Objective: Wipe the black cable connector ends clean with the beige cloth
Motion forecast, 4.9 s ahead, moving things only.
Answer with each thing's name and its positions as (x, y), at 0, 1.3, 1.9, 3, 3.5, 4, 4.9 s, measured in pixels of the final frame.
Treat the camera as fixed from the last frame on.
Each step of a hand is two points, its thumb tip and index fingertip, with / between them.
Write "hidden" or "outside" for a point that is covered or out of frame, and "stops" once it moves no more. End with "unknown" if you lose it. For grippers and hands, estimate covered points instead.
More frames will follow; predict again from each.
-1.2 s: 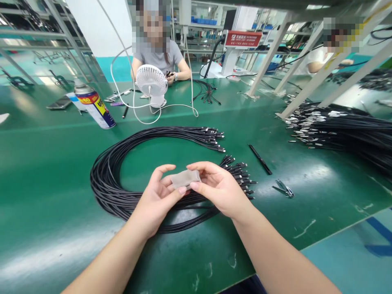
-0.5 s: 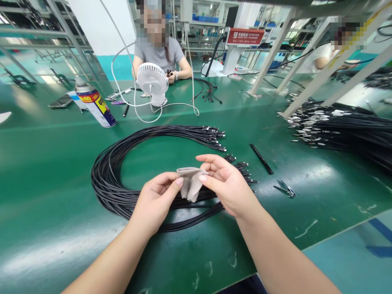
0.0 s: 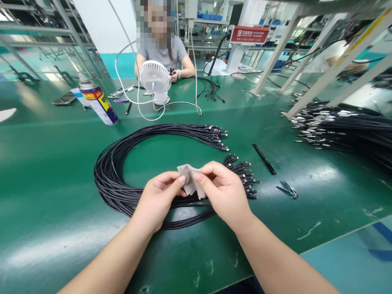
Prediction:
beige cloth: (190, 180) (193, 187) (184, 177) (206, 175) (323, 223) (317, 227) (309, 224)
large looped bundle of black cables: (108, 174) (108, 174) (108, 174) (108, 174) (108, 174) (112, 170) (115, 161)
left hand: (190, 177)/(189, 180) (204, 195)/(201, 190) (167, 166)/(173, 170) (178, 173)/(177, 181) (207, 214)/(206, 210) (209, 210)/(203, 210) (194, 169)/(194, 173)
right hand: (194, 173)/(196, 178) (192, 180)/(202, 189) (207, 165)/(213, 171) (235, 150)/(231, 155) (355, 208)/(344, 209) (352, 218)/(335, 223) (343, 215)/(327, 222)

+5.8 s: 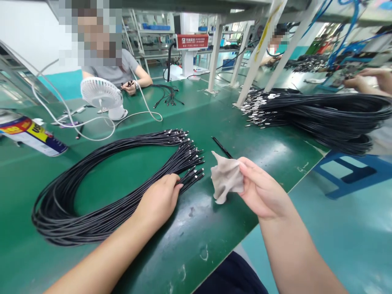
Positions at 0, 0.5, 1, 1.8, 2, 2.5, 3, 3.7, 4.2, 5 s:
beige cloth: (226, 177) (222, 178) (185, 145) (201, 142) (202, 141) (205, 141) (205, 140) (210, 137) (197, 150) (178, 161)
small bunch of black cables: (184, 182) (187, 180) (158, 177) (181, 188) (182, 190) (181, 191) (181, 190) (181, 184) (174, 164) (168, 170)
left hand: (178, 184)/(179, 183) (180, 187)/(187, 176) (164, 171)/(171, 175) (166, 209)/(174, 194) (159, 224)/(169, 206) (146, 218)/(155, 204) (152, 218)/(160, 210) (178, 200)/(172, 206) (180, 165)/(184, 176) (177, 169)/(182, 182)
right hand: (239, 164)/(240, 171) (233, 161)/(234, 169) (196, 122)/(201, 129) (215, 121)/(216, 128) (216, 120)/(218, 127) (220, 118)/(219, 124) (220, 117)/(219, 125) (224, 114)/(223, 121) (199, 131)/(199, 133) (174, 156)/(178, 161)

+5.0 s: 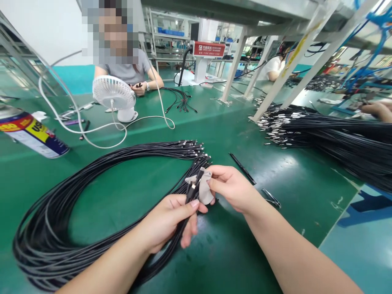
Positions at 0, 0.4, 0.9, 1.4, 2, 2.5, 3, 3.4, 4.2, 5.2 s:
beige cloth: (205, 187) (207, 192) (203, 191) (199, 198) (198, 196) (202, 203) (203, 188) (204, 188) (209, 188) (198, 186)
small bunch of black cables: (190, 197) (188, 196) (186, 194) (187, 195) (183, 194) (183, 196) (183, 198) (187, 195) (192, 192) (182, 193)
left hand: (206, 199)/(207, 213) (202, 193)/(197, 216) (202, 196)/(199, 204) (204, 200)/(199, 201) (201, 194)/(195, 203) (203, 196)/(195, 206) (196, 194)/(198, 200) (201, 195)/(199, 205) (202, 195)/(203, 194) (197, 191)/(199, 190)
right hand: (201, 181)/(203, 186) (201, 182)/(207, 192) (205, 180)/(208, 193) (196, 193)/(202, 196) (194, 191)/(199, 191) (192, 198)/(198, 196) (199, 178)/(206, 188) (199, 181)/(204, 190) (203, 183)/(201, 181) (204, 176)/(205, 187)

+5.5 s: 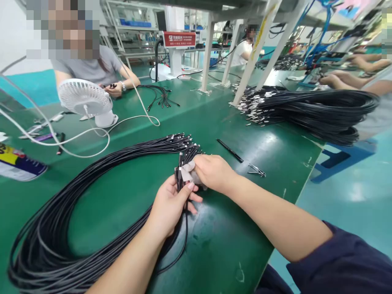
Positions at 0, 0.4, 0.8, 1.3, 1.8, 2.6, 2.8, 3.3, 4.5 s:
beige cloth: (190, 171) (217, 155) (203, 174) (205, 157) (199, 162) (196, 175) (196, 182) (196, 180) (199, 192)
left hand: (197, 182)/(192, 180) (197, 182)/(190, 185) (198, 182)/(190, 184) (198, 183)/(190, 185) (200, 184)/(200, 186) (196, 181)/(191, 189) (197, 183)/(194, 189) (195, 180)/(191, 190) (202, 191)/(192, 196)
right hand: (194, 163)/(197, 171) (215, 130)/(212, 140) (193, 156)/(194, 163) (202, 147)/(199, 150) (198, 159)/(196, 170) (189, 172)/(191, 170) (186, 176)/(192, 180) (194, 169)/(202, 177) (187, 177)/(193, 183)

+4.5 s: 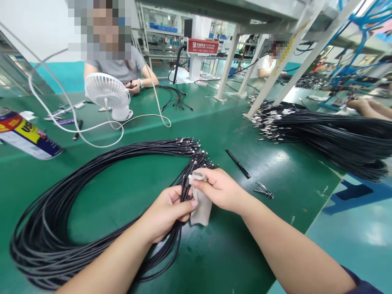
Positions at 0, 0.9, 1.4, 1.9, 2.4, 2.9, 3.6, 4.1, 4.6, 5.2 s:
beige cloth: (200, 201) (197, 195) (194, 194) (197, 192) (197, 183) (202, 182) (211, 171) (203, 184) (206, 195) (209, 186)
left hand: (204, 201)/(193, 203) (208, 208)/(205, 200) (206, 201)/(199, 194) (198, 188)/(193, 198) (197, 187)/(191, 197) (196, 191)/(196, 201) (198, 192)/(187, 199) (200, 191)/(190, 199) stops
right hand: (191, 183)/(195, 190) (185, 199)/(191, 196) (184, 198)/(186, 188) (190, 177)/(192, 181) (203, 177)/(200, 182) (195, 188)/(195, 187) (202, 169)/(200, 171) (205, 167)/(197, 186) (201, 191)/(200, 187) (206, 183)/(204, 179)

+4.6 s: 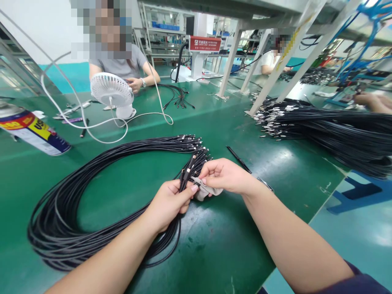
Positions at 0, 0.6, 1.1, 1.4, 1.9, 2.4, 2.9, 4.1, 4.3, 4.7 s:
beige cloth: (206, 189) (209, 180) (207, 187) (205, 187) (210, 179) (206, 188) (203, 183) (202, 181) (202, 174) (206, 179)
right hand: (201, 185)/(201, 182) (207, 177)/(205, 174) (199, 184)/(199, 181) (203, 186)/(200, 182) (204, 174)/(203, 172) (200, 184)/(199, 182) (194, 183)/(195, 182) (194, 174)/(199, 184) (198, 164)/(206, 176) (201, 166)/(203, 179)

